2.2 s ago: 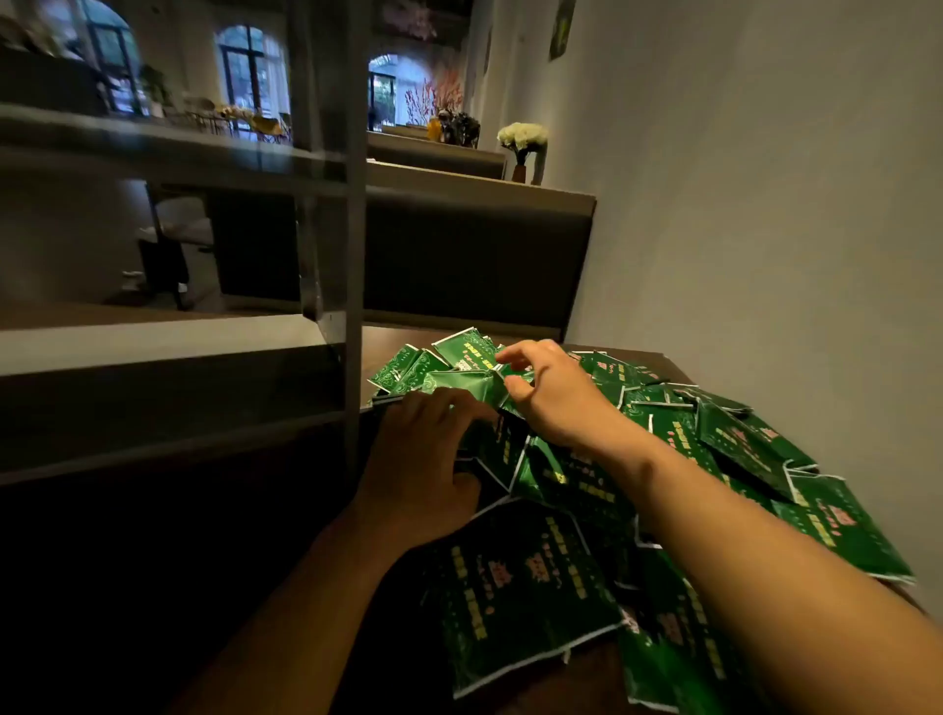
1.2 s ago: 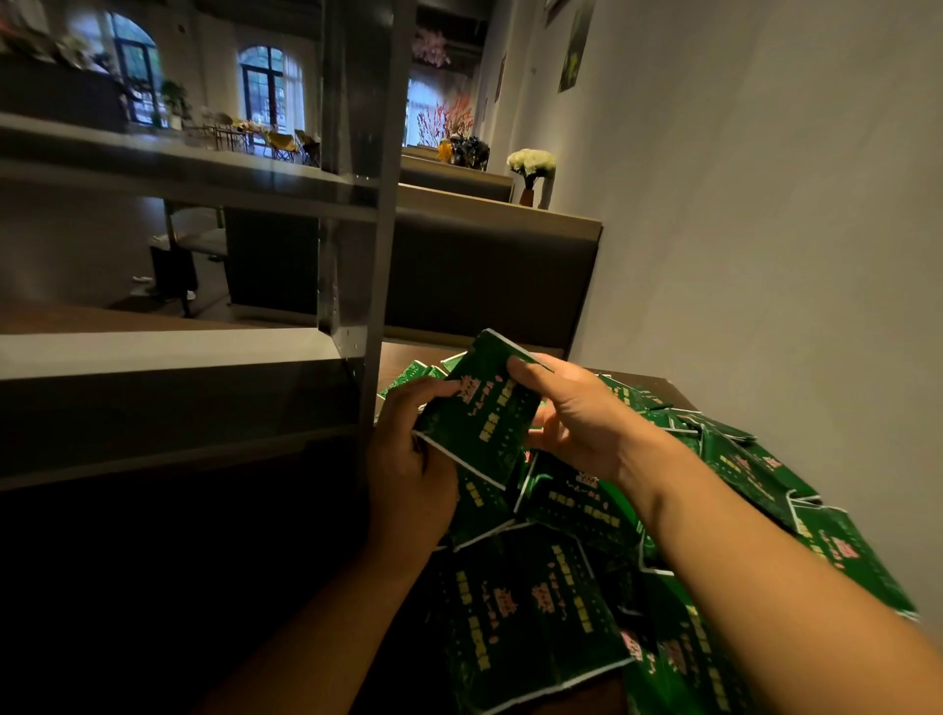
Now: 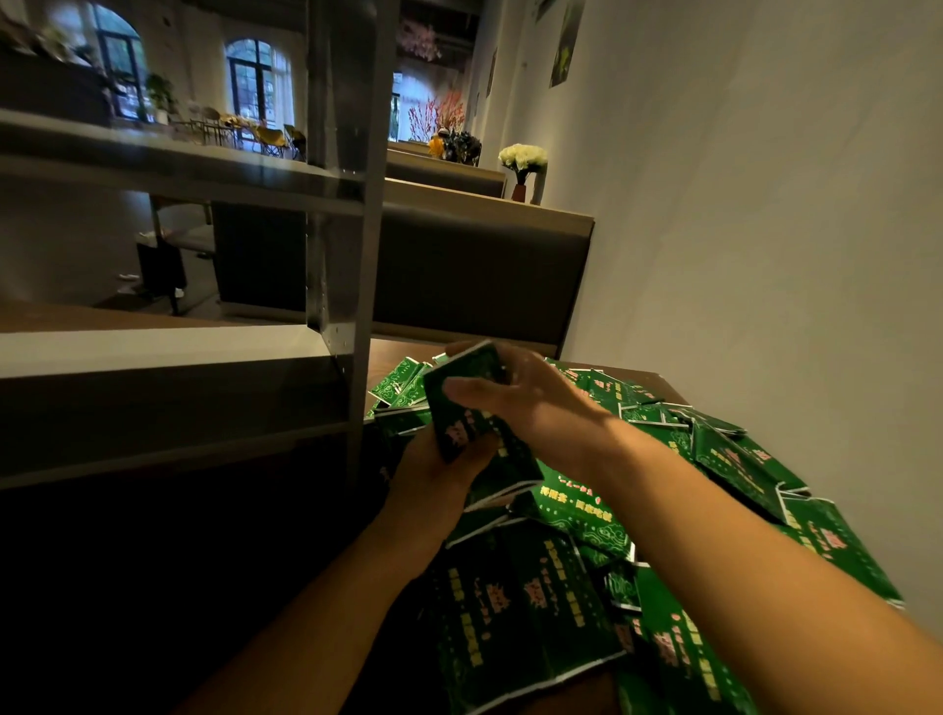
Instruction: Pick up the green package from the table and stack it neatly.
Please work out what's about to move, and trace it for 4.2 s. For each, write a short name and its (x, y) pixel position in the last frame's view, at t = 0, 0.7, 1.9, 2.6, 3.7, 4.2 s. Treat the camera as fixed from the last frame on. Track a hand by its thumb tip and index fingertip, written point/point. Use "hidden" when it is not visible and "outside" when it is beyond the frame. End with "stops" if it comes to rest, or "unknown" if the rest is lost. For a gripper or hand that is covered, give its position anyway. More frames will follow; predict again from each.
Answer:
stack of green packets: (480, 425) (461, 419) (484, 418) (471, 436) (485, 452) (494, 444)
left hand: (495, 433)/(500, 422) (477, 433)/(468, 415) (472, 408)/(488, 401) (463, 413)/(460, 401) (479, 431)/(480, 412) (496, 408)/(489, 402)
right hand: (451, 382)/(445, 360) (548, 405)/(546, 382) (500, 373)/(509, 365) (535, 465)/(536, 423) (579, 377)/(568, 378) (508, 382)/(542, 381)

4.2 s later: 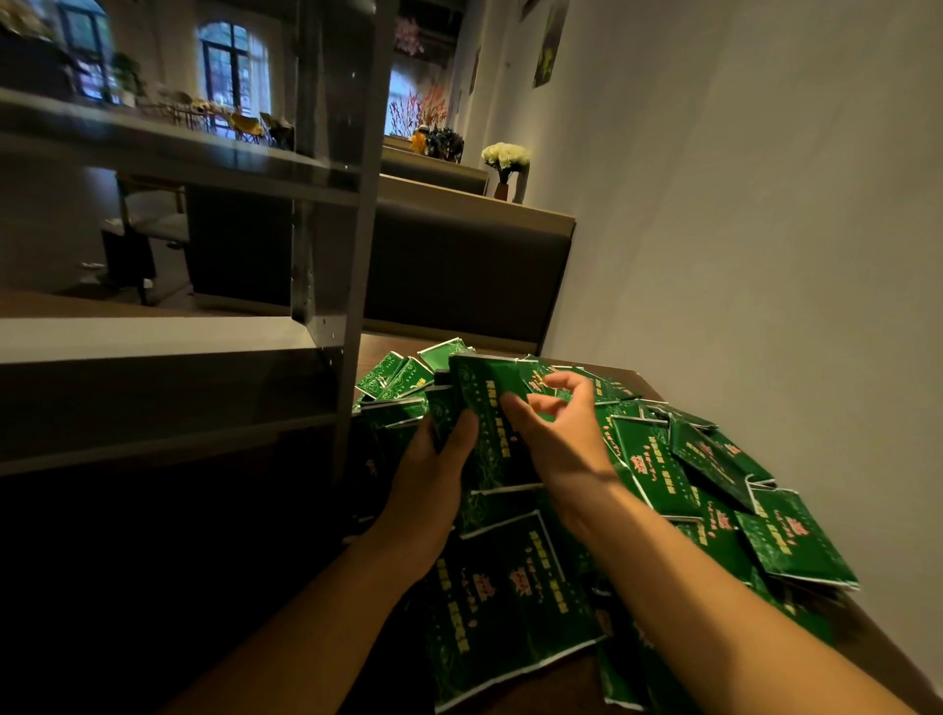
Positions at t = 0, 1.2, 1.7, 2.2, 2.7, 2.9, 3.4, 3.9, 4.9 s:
stack of green packets: (483, 435) (464, 426) (473, 411) (494, 413) (462, 437) (460, 436) (460, 436) (472, 444) (504, 436)
left hand: (486, 399)/(477, 395) (462, 420)/(443, 384) (459, 414)/(456, 378) (489, 442)/(480, 392) (454, 424)/(447, 401) (454, 422)/(447, 400) (452, 423)/(446, 400) (469, 424)/(456, 389) (492, 429)/(486, 387)
right hand: (498, 373)/(529, 374) (496, 395)/(503, 385) (479, 399)/(472, 395) (495, 440)/(472, 399) (571, 502)/(597, 423) (571, 507)/(626, 429) (612, 431)/(630, 378) (557, 414)/(565, 349) (508, 435)/(512, 391)

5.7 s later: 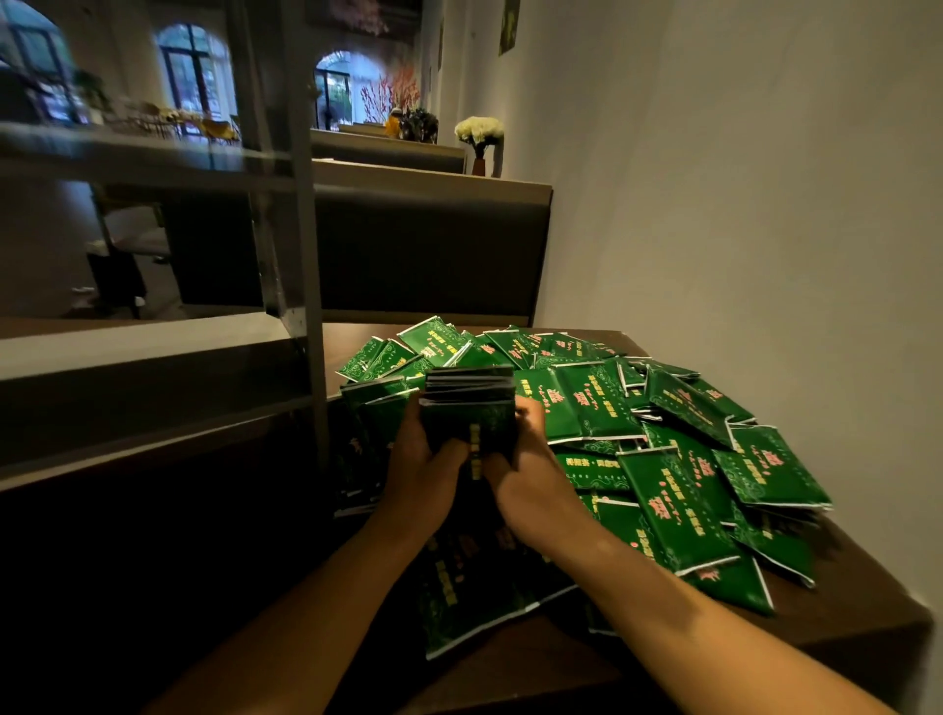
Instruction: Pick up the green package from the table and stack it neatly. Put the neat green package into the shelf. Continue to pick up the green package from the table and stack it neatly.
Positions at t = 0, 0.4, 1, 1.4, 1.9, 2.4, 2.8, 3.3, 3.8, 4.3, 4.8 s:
stack of green packets: (470, 416) (464, 385) (211, 364) outside outside (22, 351) stops
stack of green packets: (489, 575) (489, 575) (489, 575) (489, 575) (489, 575) (489, 575) (489, 575) (496, 553) (538, 462) (496, 477) (452, 454)
left hand: (467, 436)/(461, 386) (463, 389)/(466, 369) (109, 363)/(125, 375) outside outside outside/(10, 339) (391, 470)/(403, 462) (506, 576)/(478, 478) (461, 453)/(426, 409) (507, 449)/(516, 440) (453, 424)/(448, 411)
right hand: (479, 440)/(483, 406) (506, 377)/(541, 340) (254, 348)/(286, 295) outside/(42, 250) outside/(24, 327) (66, 330)/(62, 344) (453, 419)/(422, 414) (526, 528)/(542, 490) (582, 417)/(582, 400) (521, 426)/(529, 396) (500, 466)/(527, 389)

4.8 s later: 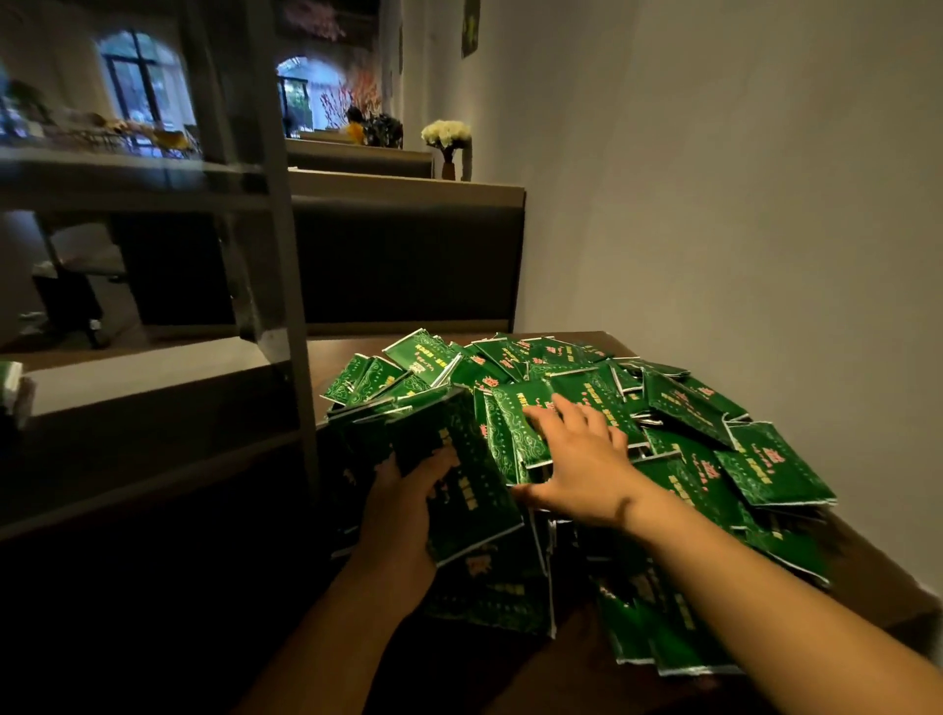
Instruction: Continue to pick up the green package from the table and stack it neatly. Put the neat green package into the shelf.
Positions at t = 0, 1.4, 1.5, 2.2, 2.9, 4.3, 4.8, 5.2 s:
stack of green packets: (454, 475) (449, 466) (458, 470) (484, 483) (491, 491) (478, 458) (284, 438) outside
left hand: (455, 446)/(448, 431) (400, 421)/(467, 429) (432, 431)/(480, 437) (495, 482)/(500, 457) (495, 488)/(503, 466) (487, 466)/(486, 434) (276, 457)/(263, 454) outside
right hand: (504, 483)/(525, 400) (440, 506)/(439, 444) (448, 513)/(447, 447) (636, 494)/(691, 446) (589, 457)/(605, 389) (506, 473)/(538, 412) (342, 455)/(335, 429) outside

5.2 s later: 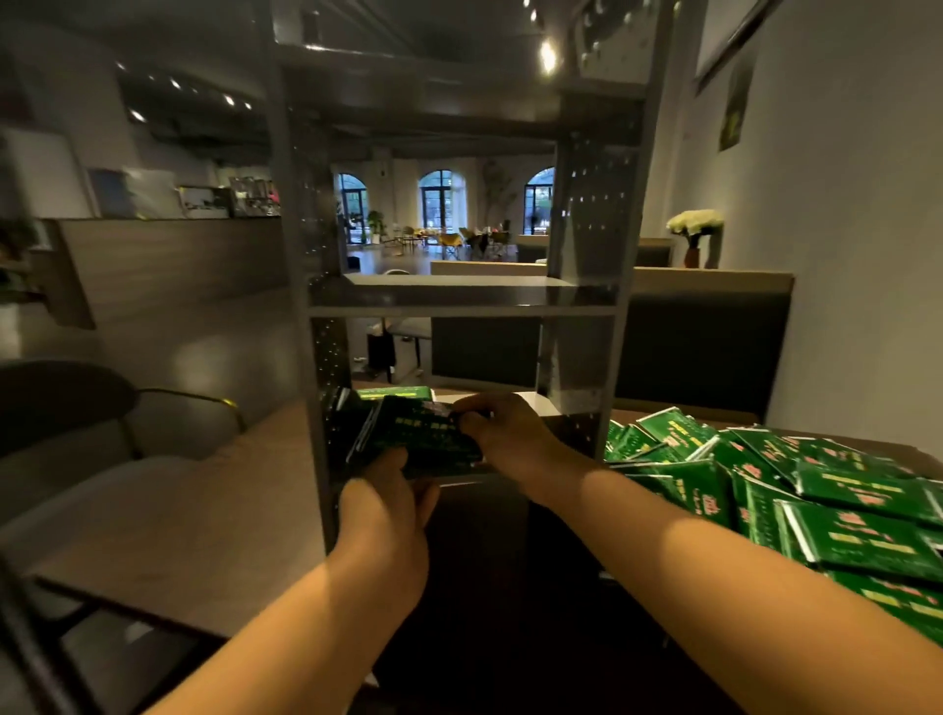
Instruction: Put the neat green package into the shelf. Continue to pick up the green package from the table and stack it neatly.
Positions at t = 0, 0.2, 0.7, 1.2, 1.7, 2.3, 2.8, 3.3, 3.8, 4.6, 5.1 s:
stack of green packets: (415, 436) (392, 441) (385, 434) stops
stack of green packets: (670, 494) (670, 494) (670, 494) (662, 506) (656, 515) (705, 527) (690, 561) (636, 537) (639, 540) (647, 554) (660, 550)
left hand: (403, 447)/(389, 426) (386, 455)/(378, 434) (389, 453)/(396, 432) (557, 487)/(575, 480) (664, 541)/(625, 490) (674, 556)/(654, 500) (687, 576)/(678, 523) (631, 540)/(621, 502) (636, 541)/(626, 504) (648, 558)/(637, 511) (656, 556)/(630, 510)
right hand: (458, 413)/(444, 410) (419, 420)/(408, 413) (416, 416)/(410, 413) (589, 480)/(576, 485) (672, 523)/(682, 506) (706, 551)/(696, 505) (694, 591)/(678, 533) (690, 489)/(732, 494) (768, 430)/(756, 433) (745, 481)/(750, 467) (711, 522)/(665, 508)

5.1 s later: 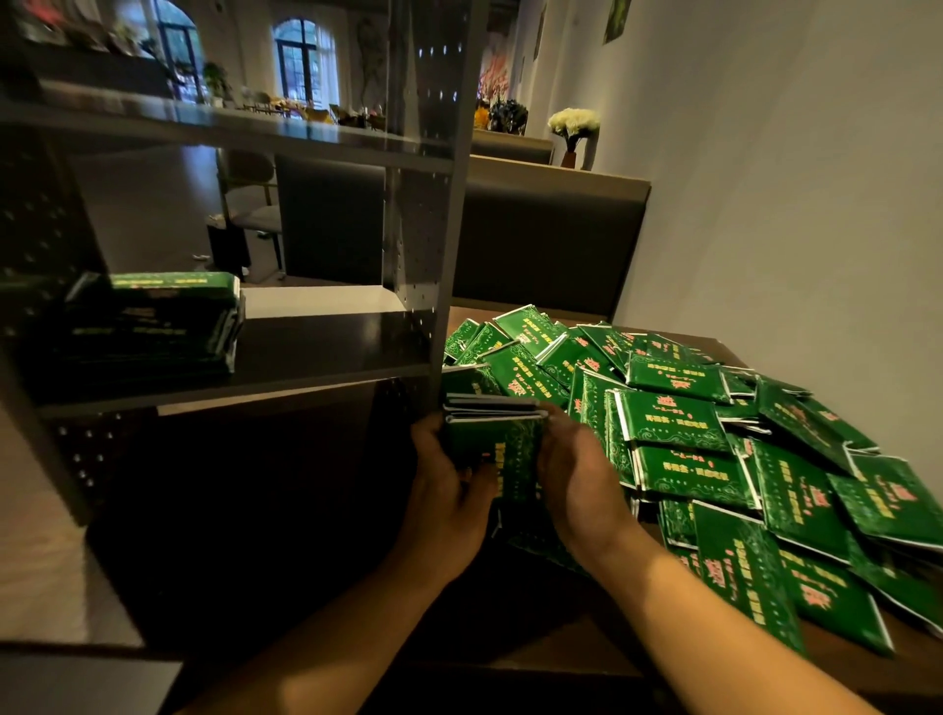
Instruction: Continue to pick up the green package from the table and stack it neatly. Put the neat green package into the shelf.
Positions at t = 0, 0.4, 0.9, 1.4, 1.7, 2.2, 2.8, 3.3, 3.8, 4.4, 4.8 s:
stack of green packets: (494, 450) (482, 444) (430, 399) (297, 298) (282, 268) (333, 287) (345, 291) stops
green packet with yellow lettering: (560, 517) (560, 517) (560, 517) (560, 517) (560, 517) (560, 517) (560, 517) (560, 517) (555, 493) (523, 470) (513, 468)
left hand: (490, 455)/(466, 411) (489, 460)/(468, 397) (446, 415)/(417, 379) (310, 295)/(318, 301) (292, 294)/(315, 286) (284, 303)/(280, 282) (368, 368)/(376, 336) (529, 456)/(507, 433) (540, 476)/(535, 423) (516, 458)/(519, 437) (507, 450)/(513, 430)
right hand: (546, 416)/(505, 405) (505, 464)/(496, 419) (465, 433)/(455, 407) (340, 365)/(330, 273) (315, 315)/(292, 245) (345, 311)/(347, 275) (420, 396)/(390, 377) (593, 485)/(590, 460) (562, 494)/(576, 421) (582, 437)/(570, 420) (618, 443)/(640, 396)

